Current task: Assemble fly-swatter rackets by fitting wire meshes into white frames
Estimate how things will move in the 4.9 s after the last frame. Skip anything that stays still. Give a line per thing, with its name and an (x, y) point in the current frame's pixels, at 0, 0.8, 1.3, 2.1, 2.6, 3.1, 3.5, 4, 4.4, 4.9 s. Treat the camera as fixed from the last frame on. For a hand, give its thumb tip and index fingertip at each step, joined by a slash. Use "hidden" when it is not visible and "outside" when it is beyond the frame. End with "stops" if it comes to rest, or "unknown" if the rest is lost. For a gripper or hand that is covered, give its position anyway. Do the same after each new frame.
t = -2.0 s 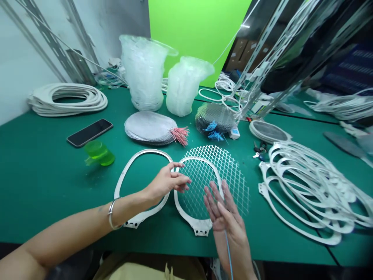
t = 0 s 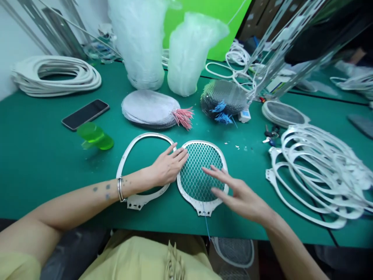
clear ribbed plastic spacer: hidden hidden hidden hidden hidden (193, 16) outside (209, 174) (206, 171) (204, 172)
left hand: (177, 171)/(191, 157) (211, 245)/(209, 245) (210, 241)/(207, 244) (193, 180)/(194, 162) (189, 178)/(194, 163) unknown
right hand: (211, 189)/(204, 165) (201, 201)/(192, 176) (202, 208)/(193, 176) (203, 211)/(193, 176) (211, 176)/(205, 164) (199, 9)/(204, 8) outside (222, 197)/(210, 190) (214, 191)/(205, 190) (212, 188)/(202, 188)

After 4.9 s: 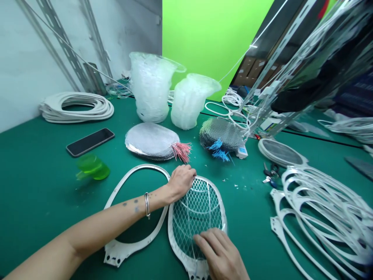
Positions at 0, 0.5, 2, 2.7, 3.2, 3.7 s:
left hand: (194, 176)/(194, 178) (193, 176)/(194, 178) (190, 182)/(196, 181) (179, 253)/(192, 259) (180, 268)/(190, 264) (173, 265)/(193, 264)
right hand: (207, 243)/(195, 240) (203, 245)/(192, 241) (219, 194)/(220, 190) outside (201, 270)/(207, 277) (198, 259)/(207, 263)

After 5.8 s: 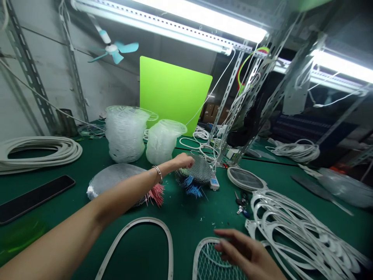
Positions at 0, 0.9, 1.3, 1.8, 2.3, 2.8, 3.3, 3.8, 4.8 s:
white racket frame: (137, 258) outside outside stops
diamond wire mesh with blue lead: (197, 165) (183, 213) outside outside (137, 277) (137, 277) (139, 276) (134, 279) outside
left hand: (194, 164)/(191, 164) outside outside/(79, 269) outside/(76, 279) outside/(119, 270) outside/(137, 251) outside/(137, 252) outside/(128, 250) outside
right hand: (220, 219)/(213, 218) (186, 252)/(193, 234) outside outside outside outside outside outside/(122, 275) outside

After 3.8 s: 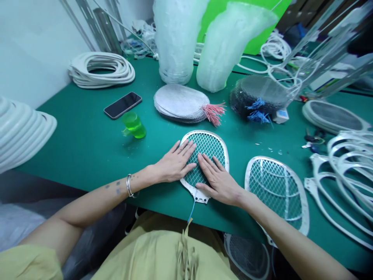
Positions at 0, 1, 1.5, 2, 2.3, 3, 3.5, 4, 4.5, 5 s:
left hand: (195, 166)/(197, 146) (209, 210)/(220, 202) (201, 205)/(208, 166) (197, 179)/(202, 163) (200, 168)/(203, 151) (196, 166)/(201, 153) (199, 214)/(205, 203) (209, 218)/(212, 215) (210, 219)/(203, 221) (208, 219)/(217, 212)
right hand: (197, 185)/(198, 157) (215, 178)/(213, 171) (213, 178)/(215, 171) (208, 177)/(210, 172) (209, 175)/(207, 174) (199, 184)/(196, 160) (199, 186)/(192, 163) (199, 189)/(192, 163) (199, 191)/(192, 163) (200, 194)/(192, 163)

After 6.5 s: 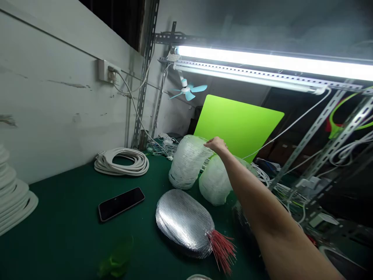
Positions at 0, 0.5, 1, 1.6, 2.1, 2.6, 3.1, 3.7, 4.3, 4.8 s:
clear ribbed plastic spacer: hidden (218, 144) (215, 219) outside outside outside outside outside outside outside
left hand: outside/(221, 274) outside (198, 276)/(199, 270) (206, 275)/(207, 279) (204, 274)/(206, 279) (202, 276)/outside outside outside outside unknown

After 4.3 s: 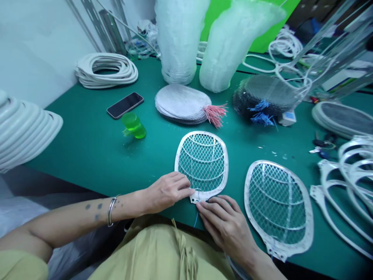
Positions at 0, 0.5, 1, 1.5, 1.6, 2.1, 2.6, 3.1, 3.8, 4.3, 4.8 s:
clear ribbed plastic spacer: (202, 162) (203, 162) (207, 172) stops
fine silver mesh with red lead: hidden hidden hidden hidden hidden (183, 103) (181, 97) (212, 175) (208, 174) stops
left hand: (187, 191)/(193, 193) (180, 194)/(197, 197) (180, 181)/(200, 186) (190, 143)/(197, 136) (191, 111)/(194, 111) (191, 100)/(188, 94) (176, 95)/(182, 86) (186, 180)/(205, 179) (183, 182)/(200, 176) (216, 170)/(220, 155) (217, 169)/(221, 154)
right hand: (205, 213)/(195, 205) (202, 192)/(209, 196) (202, 193)/(205, 187) (214, 194)/(218, 172) (220, 170)/(221, 158) (204, 106)/(210, 106) unknown

